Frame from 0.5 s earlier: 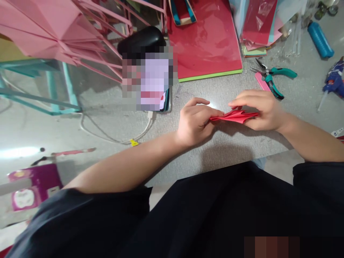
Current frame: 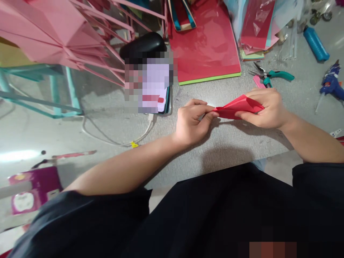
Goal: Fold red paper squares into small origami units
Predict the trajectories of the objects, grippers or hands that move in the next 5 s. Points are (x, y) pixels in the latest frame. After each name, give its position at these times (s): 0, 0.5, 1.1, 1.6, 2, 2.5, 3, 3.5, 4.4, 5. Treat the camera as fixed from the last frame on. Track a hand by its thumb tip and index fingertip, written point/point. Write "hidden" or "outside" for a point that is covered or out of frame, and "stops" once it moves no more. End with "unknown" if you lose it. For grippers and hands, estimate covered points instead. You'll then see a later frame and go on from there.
folded red paper: (239, 108) (236, 111) (228, 105) (226, 99) (221, 97) (224, 102) (224, 106) (225, 106) (223, 110) (227, 106)
left hand: (216, 112)/(217, 114) (217, 111)/(221, 119) (221, 109)/(209, 122) (214, 104)/(207, 98) (210, 101)/(201, 92) (215, 104)/(210, 105) (209, 108)/(210, 112) (218, 113)/(205, 86) (219, 110)/(216, 118) (216, 107)/(210, 117)
right hand: (231, 114)/(238, 116) (229, 119)/(236, 118) (232, 111)/(242, 111) (230, 105)/(242, 87) (224, 107)/(230, 96) (225, 105)/(225, 104) (237, 106)/(227, 112) (225, 111)/(227, 92) (234, 108)/(235, 114) (226, 114)/(228, 108)

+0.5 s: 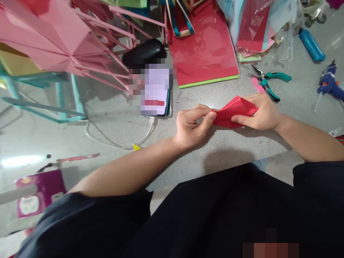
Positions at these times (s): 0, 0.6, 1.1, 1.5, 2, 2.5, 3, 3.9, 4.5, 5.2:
folded red paper: (234, 113) (227, 107) (225, 101) (220, 99) (222, 103) (222, 107) (224, 107) (222, 111) (226, 108) (224, 107)
left hand: (216, 113)/(220, 120) (220, 110)/(209, 124) (213, 106)/(206, 100) (209, 103)/(200, 95) (214, 106)/(209, 107) (208, 110)/(209, 113) (217, 115)/(204, 89) (218, 111)/(215, 119) (214, 109)/(210, 119) (224, 129)/(224, 107)
right hand: (228, 120)/(235, 119) (231, 113)/(240, 112) (228, 106)/(239, 89) (223, 109)/(228, 98) (224, 107)/(223, 106) (236, 107)/(226, 113) (224, 112)/(225, 94) (232, 109)/(234, 115) (225, 116)/(227, 109) (221, 132)/(215, 118)

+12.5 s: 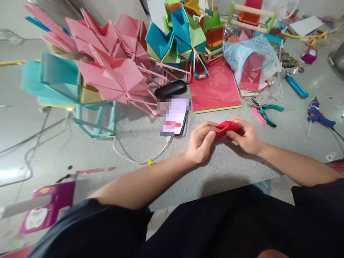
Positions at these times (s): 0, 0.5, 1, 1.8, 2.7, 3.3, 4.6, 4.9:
folded red paper: (226, 129) (224, 135) (223, 140) (223, 141) (221, 131) (222, 136) (226, 131) (225, 133)
left hand: (215, 131)/(221, 135) (225, 134)/(225, 137) (222, 136)/(222, 139) (224, 142)/(225, 140) (217, 133)/(220, 133) (220, 137)/(220, 128) (220, 136)/(214, 127) (221, 142)/(221, 140)
right hand: (223, 132)/(224, 128) (230, 135)/(226, 128) (228, 138)/(225, 130) (228, 128)/(228, 132) (231, 126)/(228, 127) (229, 128)/(231, 134) (227, 132)/(232, 117) (229, 133)/(231, 121)

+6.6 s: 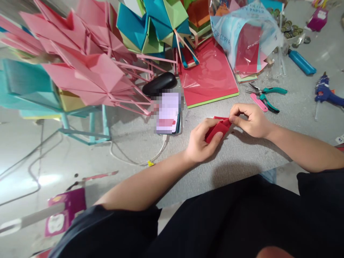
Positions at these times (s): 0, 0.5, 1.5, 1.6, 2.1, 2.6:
right hand: (225, 119)/(230, 122) (226, 122)/(228, 124) (227, 125)/(231, 120) (227, 126)/(232, 118) (226, 125)/(228, 126) (225, 125)/(230, 126)

